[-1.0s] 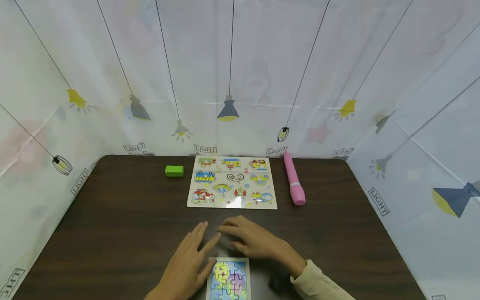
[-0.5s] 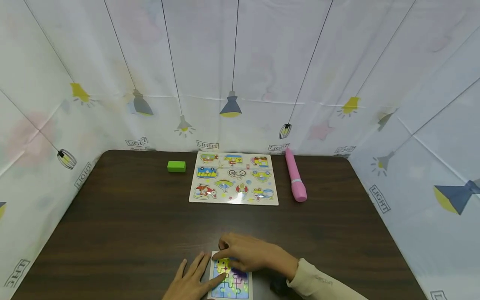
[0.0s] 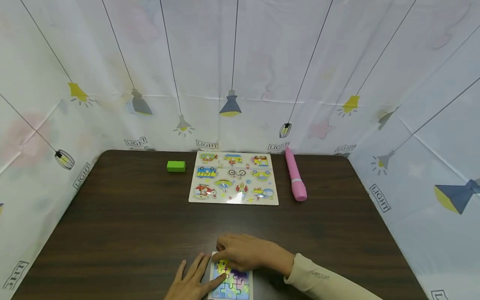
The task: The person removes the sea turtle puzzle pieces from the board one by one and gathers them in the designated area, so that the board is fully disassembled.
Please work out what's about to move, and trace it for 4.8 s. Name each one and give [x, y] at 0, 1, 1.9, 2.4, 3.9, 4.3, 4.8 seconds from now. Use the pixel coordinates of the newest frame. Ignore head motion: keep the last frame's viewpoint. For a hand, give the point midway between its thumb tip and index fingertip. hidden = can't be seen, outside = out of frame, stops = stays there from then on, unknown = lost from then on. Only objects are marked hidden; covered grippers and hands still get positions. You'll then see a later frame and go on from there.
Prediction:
blue and yellow corner puzzle piece: [220, 264] hidden [234, 227] stops
blue puzzle piece with yellow tab: [231, 262] [231, 262] [231, 262] [231, 262] [231, 259] [256, 228] [250, 225]
right hand: [227, 259] [224, 260] [240, 222] [234, 230] [236, 253] [258, 222] [254, 222]

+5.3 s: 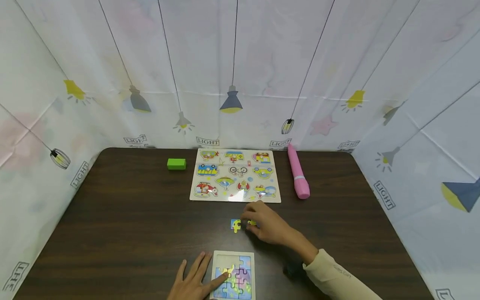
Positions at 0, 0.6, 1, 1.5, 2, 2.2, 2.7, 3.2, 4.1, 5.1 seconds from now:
blue corner puzzle piece with purple tab: [245, 262] [245, 262] [245, 262] [245, 262] [246, 261] [246, 261] [245, 260] [246, 264] [248, 252] [276, 225]
right hand: [251, 224] [249, 260] [249, 259] [250, 260] [251, 263] [250, 262] [247, 261] [253, 253] [255, 244] [271, 219]

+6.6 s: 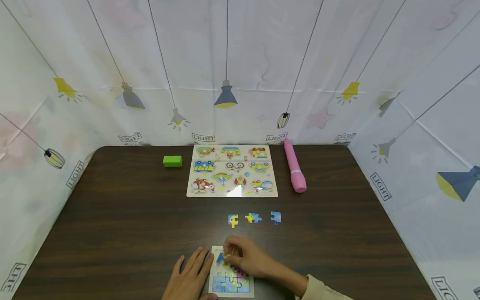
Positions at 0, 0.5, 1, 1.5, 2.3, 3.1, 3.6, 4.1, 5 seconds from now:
blue and yellow edge puzzle piece: [223, 258] [234, 238] stops
yellow, green and purple puzzle piece: [231, 271] [231, 271] [231, 271] [231, 271] [231, 269] [233, 270] [249, 239] [253, 238] [252, 236]
right hand: [234, 254] [243, 233] [237, 250] [238, 266] [238, 265] [241, 265] [255, 236] [261, 231] [248, 266]

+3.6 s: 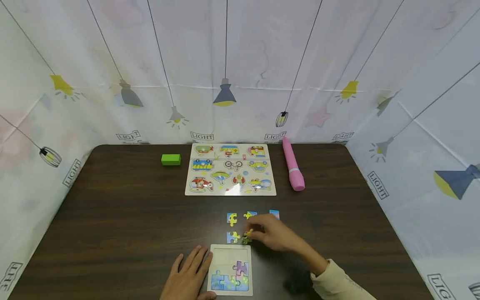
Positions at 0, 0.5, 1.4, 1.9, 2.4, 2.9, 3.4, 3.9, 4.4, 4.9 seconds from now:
purple and blue puzzle piece: [241, 268] [241, 268] [241, 268] [242, 265] [274, 235] stops
light blue corner puzzle piece: [217, 282] [217, 282] [217, 282] [217, 282] [217, 282] [217, 282] [217, 282] [217, 282] [215, 298] [233, 255]
small square wooden puzzle board: [230, 269] [230, 269] [230, 269] [230, 269] [230, 269] [230, 269] [230, 269] [230, 281] [230, 283] [230, 286]
right hand: [254, 234] [259, 230] [246, 264] [253, 260] [284, 231] [284, 231] [242, 265] [227, 289] [226, 287] [241, 247]

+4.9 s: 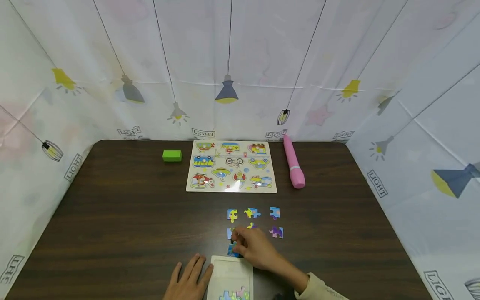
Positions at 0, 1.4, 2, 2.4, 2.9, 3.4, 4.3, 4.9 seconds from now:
blue and green puzzle piece: [229, 296] [229, 296] [223, 293] [255, 249] stops
blue, pink and green corner puzzle piece: [243, 294] [243, 294] [243, 294] [243, 294] [243, 294] [243, 294] [270, 266] [282, 253]
right hand: [242, 243] [231, 295] [232, 289] [261, 245] [258, 245] [246, 277] unknown

